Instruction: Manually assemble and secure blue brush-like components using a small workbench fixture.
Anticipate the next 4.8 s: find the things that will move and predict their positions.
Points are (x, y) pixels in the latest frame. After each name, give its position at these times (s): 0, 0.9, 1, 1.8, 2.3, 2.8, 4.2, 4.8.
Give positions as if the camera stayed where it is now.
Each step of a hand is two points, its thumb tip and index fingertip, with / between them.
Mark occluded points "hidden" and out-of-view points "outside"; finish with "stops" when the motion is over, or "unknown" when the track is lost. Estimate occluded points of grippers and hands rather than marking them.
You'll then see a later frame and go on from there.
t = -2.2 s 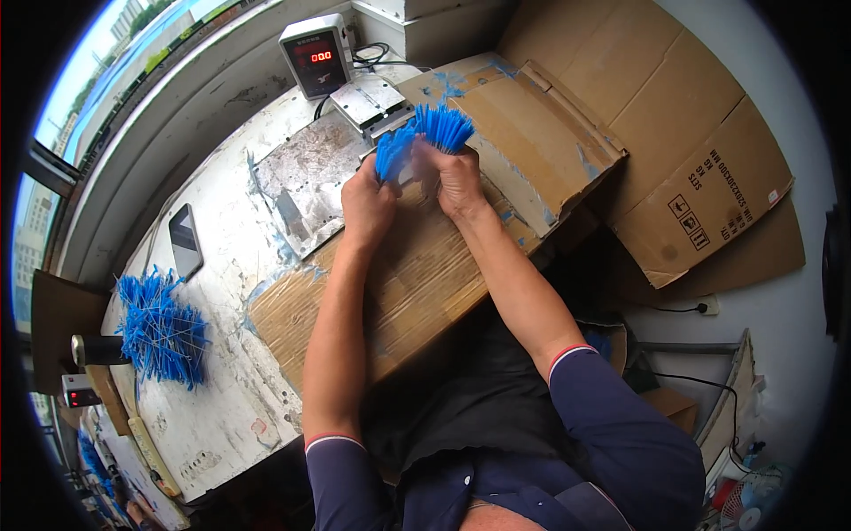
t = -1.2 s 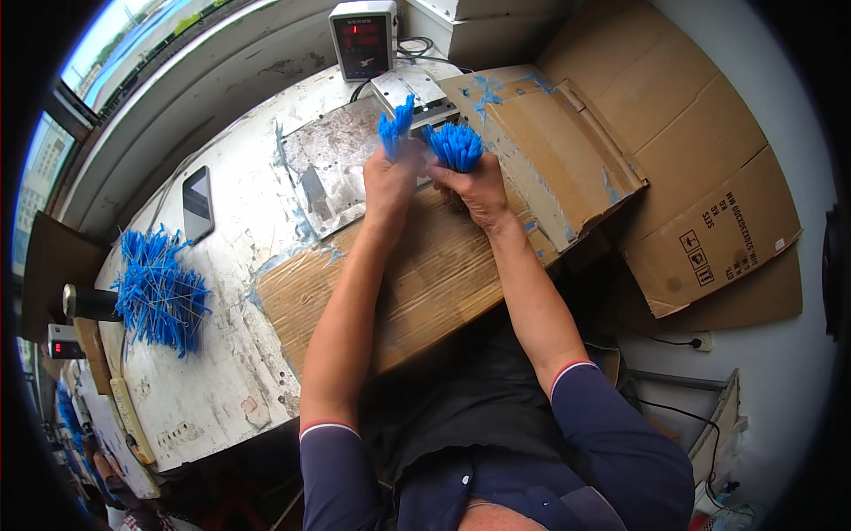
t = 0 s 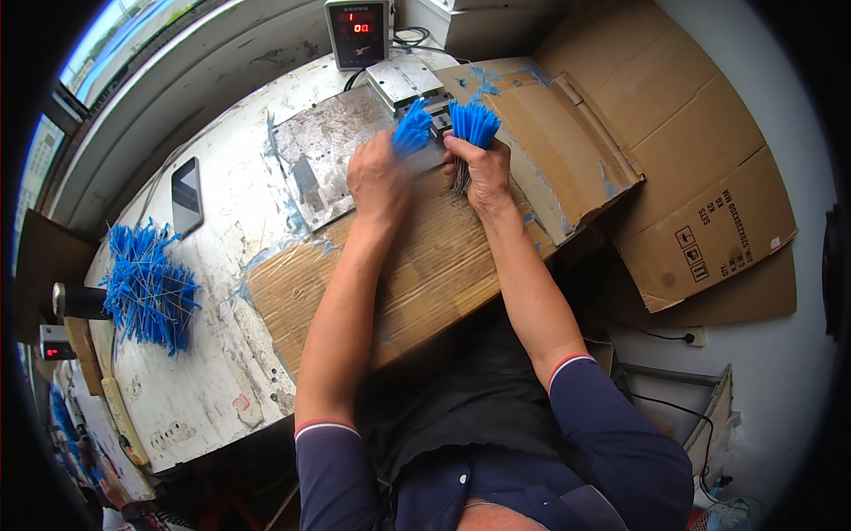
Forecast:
loose bundle of blue-tipped wire brushes: (410, 131) (382, 124) (382, 124) (407, 129) (413, 135) (397, 123) (369, 122) (406, 128)
neat bundle of blue-tipped wire brushes: (471, 135) (460, 134) (458, 132) (473, 134) (479, 135) (448, 147) (462, 133) (474, 135)
left hand: (392, 150)/(396, 134) (376, 147)/(370, 140) (375, 146)/(369, 140) (389, 149)/(386, 138) (389, 154)/(389, 140) (404, 130)/(399, 126) (378, 129)/(374, 131) (386, 144)/(385, 138)
right hand: (451, 137)/(453, 135) (438, 146)/(447, 146) (437, 144)/(446, 144) (451, 137)/(455, 133) (455, 139)/(459, 135) (427, 166)/(430, 152) (440, 150)/(447, 146) (448, 140)/(454, 141)

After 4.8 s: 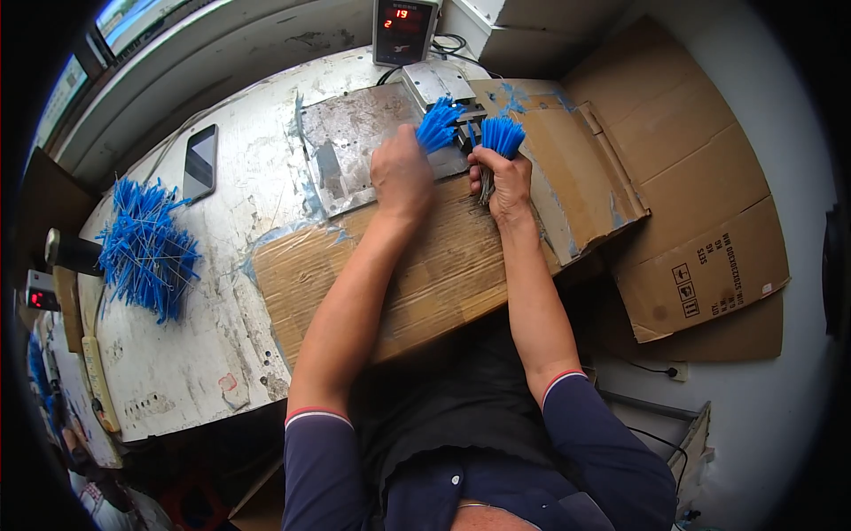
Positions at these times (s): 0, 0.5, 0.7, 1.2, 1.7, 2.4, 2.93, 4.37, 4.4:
loose bundle of blue-tipped wire brushes: (435, 130) (440, 133) (448, 141) (413, 122) (431, 131) (444, 140) (418, 123) stops
neat bundle of blue-tipped wire brushes: (499, 147) (497, 152) (500, 152) (489, 141) (496, 144) (493, 150) (482, 142) stops
left hand: (412, 143)/(412, 137) (416, 149)/(416, 145) (418, 155)/(421, 145) (398, 141)/(394, 128) (409, 146)/(411, 134) (416, 150)/(417, 144) (401, 142)/(399, 128) stops

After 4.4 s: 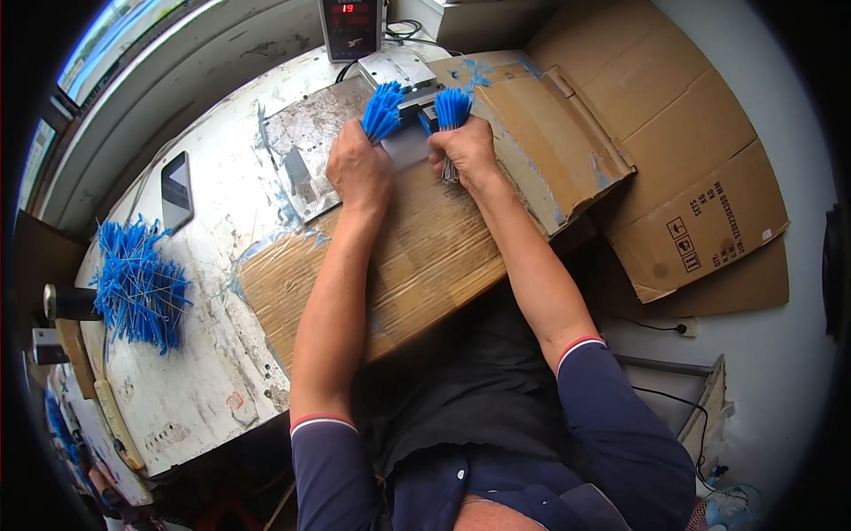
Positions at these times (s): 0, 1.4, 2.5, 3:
loose bundle of blue-tipped wire brushes: (380, 115) (397, 119) (399, 121) (405, 123)
neat bundle of blue-tipped wire brushes: (451, 119) (463, 129) stops
left hand: (365, 141)/(363, 128) (376, 142)/(374, 128) (378, 140)/(376, 126) (384, 141)/(378, 135)

